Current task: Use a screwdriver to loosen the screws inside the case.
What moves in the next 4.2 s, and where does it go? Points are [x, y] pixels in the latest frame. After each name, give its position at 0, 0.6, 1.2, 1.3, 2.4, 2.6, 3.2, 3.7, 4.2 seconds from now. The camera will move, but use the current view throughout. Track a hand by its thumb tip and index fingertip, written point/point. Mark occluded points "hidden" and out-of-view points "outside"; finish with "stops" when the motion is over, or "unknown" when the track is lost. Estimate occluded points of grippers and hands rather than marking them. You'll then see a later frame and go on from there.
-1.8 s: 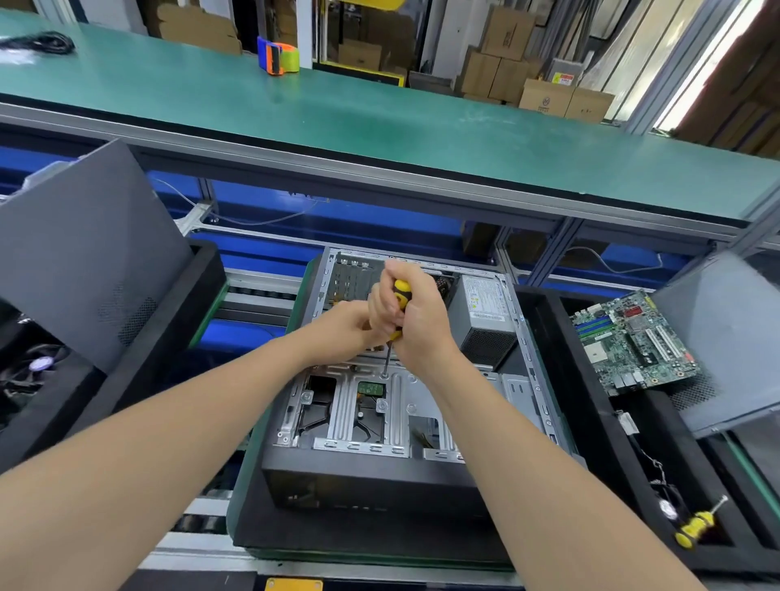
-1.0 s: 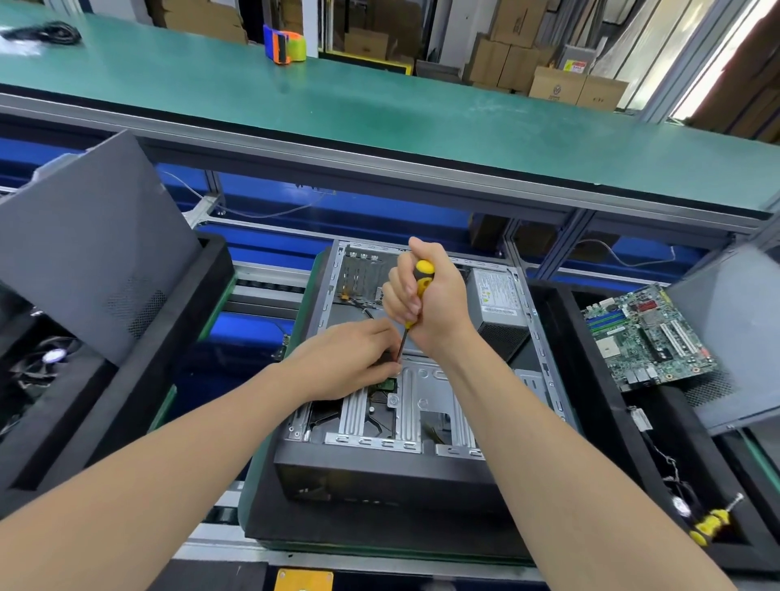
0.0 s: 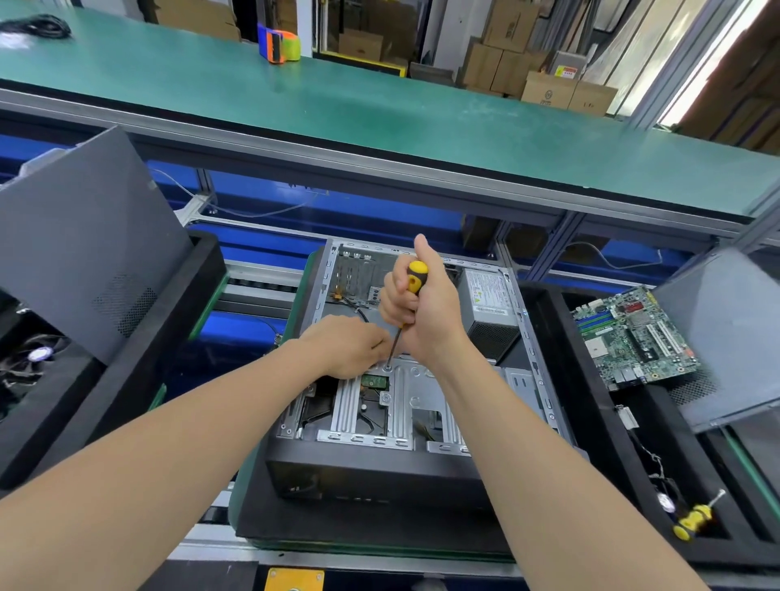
yellow and black screwdriver: [406, 305] [399, 301] [396, 308] [399, 308] [408, 297] [415, 287] [516, 279] [637, 332] [645, 399]
left hand: [385, 342]/[364, 356] [393, 353]/[370, 362] [413, 355]/[364, 359] [400, 354]/[362, 360] [397, 353]/[382, 349] [390, 332]/[383, 335] [410, 336]/[407, 336] [653, 402]/[645, 394] [605, 488]/[607, 493]
right hand: [413, 243]/[400, 288] [406, 247]/[377, 285] [399, 243]/[383, 276] [408, 244]/[384, 276] [426, 220]/[396, 272] [437, 209]/[400, 263] [525, 225]/[509, 274] [645, 330]/[656, 340] [647, 398]/[648, 397]

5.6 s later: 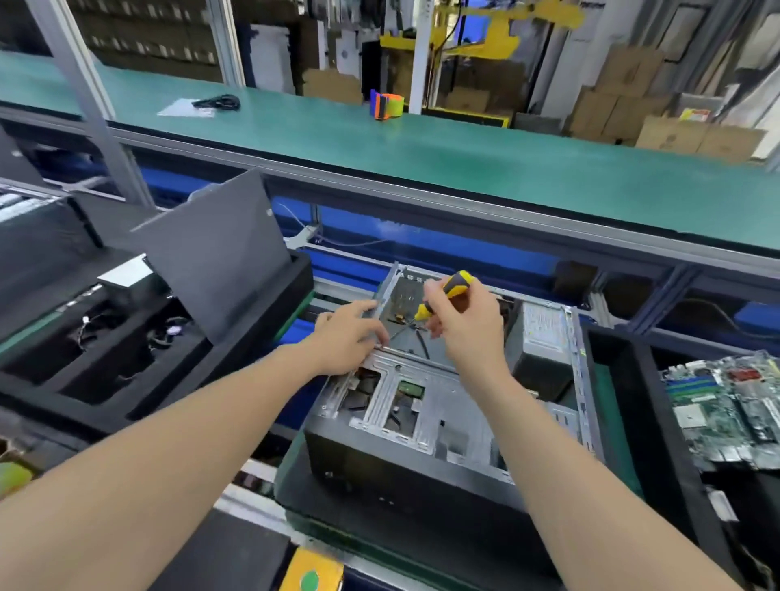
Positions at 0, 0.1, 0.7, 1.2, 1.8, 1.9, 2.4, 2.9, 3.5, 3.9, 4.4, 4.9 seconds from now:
yellow and black screwdriver: [433, 305] [420, 306] [385, 305] [370, 302] [370, 306] [370, 306] [356, 302] [370, 307] [352, 304] [369, 305] [352, 306] [356, 301]
left hand: [371, 336]/[387, 344] [380, 333]/[385, 346] [380, 351]/[386, 346] [380, 347]/[395, 326] [394, 332]/[382, 347] [395, 332]/[382, 344] [401, 356]/[394, 349] [389, 348]/[382, 338] [393, 354]/[369, 339] [388, 353]/[380, 350] [385, 342]/[362, 336] [397, 351]/[393, 350]
right hand: [432, 283]/[434, 296] [417, 282]/[422, 294] [377, 285]/[389, 295] [355, 296]/[371, 293] [372, 260]/[377, 284] [368, 255]/[379, 286] [342, 262]/[355, 283] [376, 280]/[370, 289] [343, 271]/[349, 289] [380, 259]/[359, 273] [336, 268]/[354, 285] [359, 259]/[346, 278]

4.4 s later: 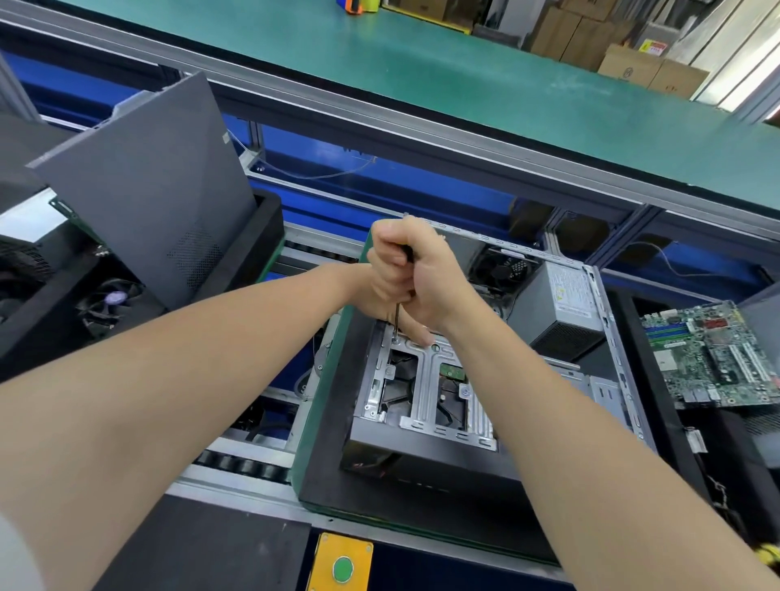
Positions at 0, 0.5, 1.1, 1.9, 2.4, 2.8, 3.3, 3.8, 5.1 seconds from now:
yellow and black screwdriver: [402, 286] [405, 278] [426, 279] [415, 287] [421, 284] [404, 274] [421, 250] [417, 282] [420, 279]
left hand: [407, 312]/[381, 307] [444, 334]/[432, 329] [438, 333]/[416, 324] [415, 318]/[401, 320] [441, 331]/[413, 321] [420, 324]/[395, 313] [401, 305]/[405, 299] [435, 328]/[403, 323] [439, 320]/[420, 320]
right hand: [380, 235]/[404, 260] [405, 223]/[393, 249] [423, 239]/[442, 259] [423, 244]/[412, 261] [414, 237]/[437, 259] [386, 226]/[389, 246] [427, 233]/[409, 258] [398, 234]/[424, 261] [409, 233]/[424, 261]

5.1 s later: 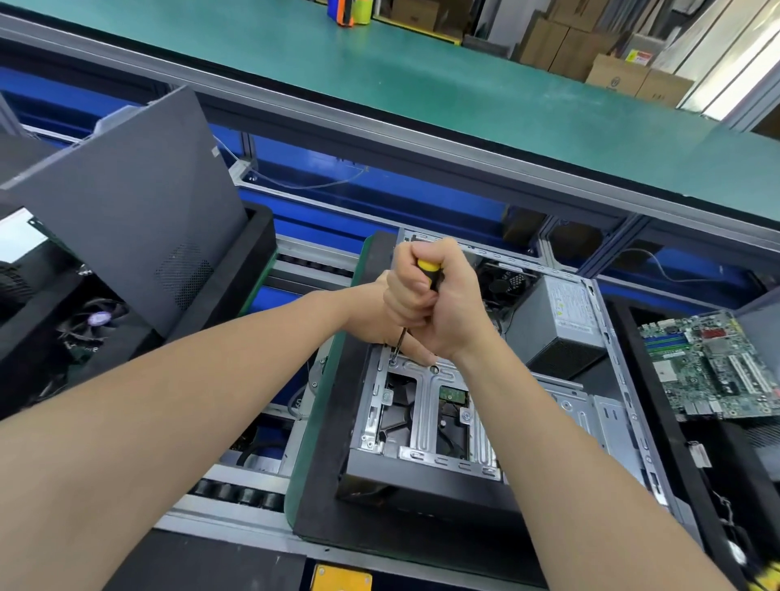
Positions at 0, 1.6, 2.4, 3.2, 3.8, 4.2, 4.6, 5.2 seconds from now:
left hand: [438, 342]/[418, 341] [389, 322]/[381, 333] [393, 318]/[389, 326] [419, 338]/[411, 338] [399, 322]/[396, 327] [438, 340]/[403, 334] [422, 330]/[397, 349] [387, 316]/[388, 326]
right hand: [406, 254]/[422, 284] [389, 246]/[385, 277] [424, 232]/[412, 270] [422, 234]/[414, 270] [422, 251]/[428, 273] [419, 250]/[438, 274] [413, 238]/[404, 269] [412, 256]/[415, 279]

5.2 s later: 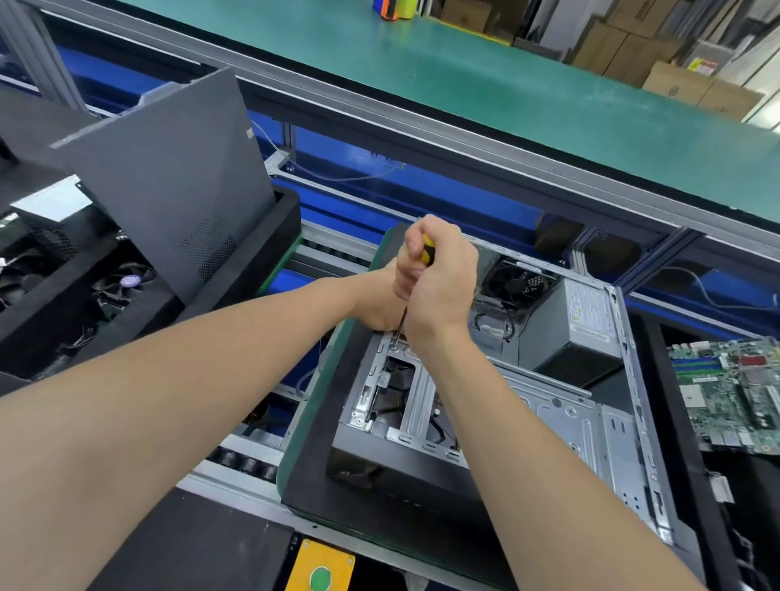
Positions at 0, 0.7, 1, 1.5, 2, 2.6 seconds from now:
yellow and black screwdriver: [417, 280] [426, 279] [416, 287] [433, 276] [419, 276] [426, 252]
left hand: [395, 302]/[394, 310] [454, 343]/[423, 330] [395, 315]/[393, 325] [400, 305]/[401, 317] [433, 344]/[406, 333] [407, 305]/[411, 302]
right hand: [419, 237]/[419, 260] [413, 224]/[420, 250] [430, 220]/[399, 250] [437, 230]/[441, 262] [404, 220]/[418, 257] [431, 238]/[419, 256]

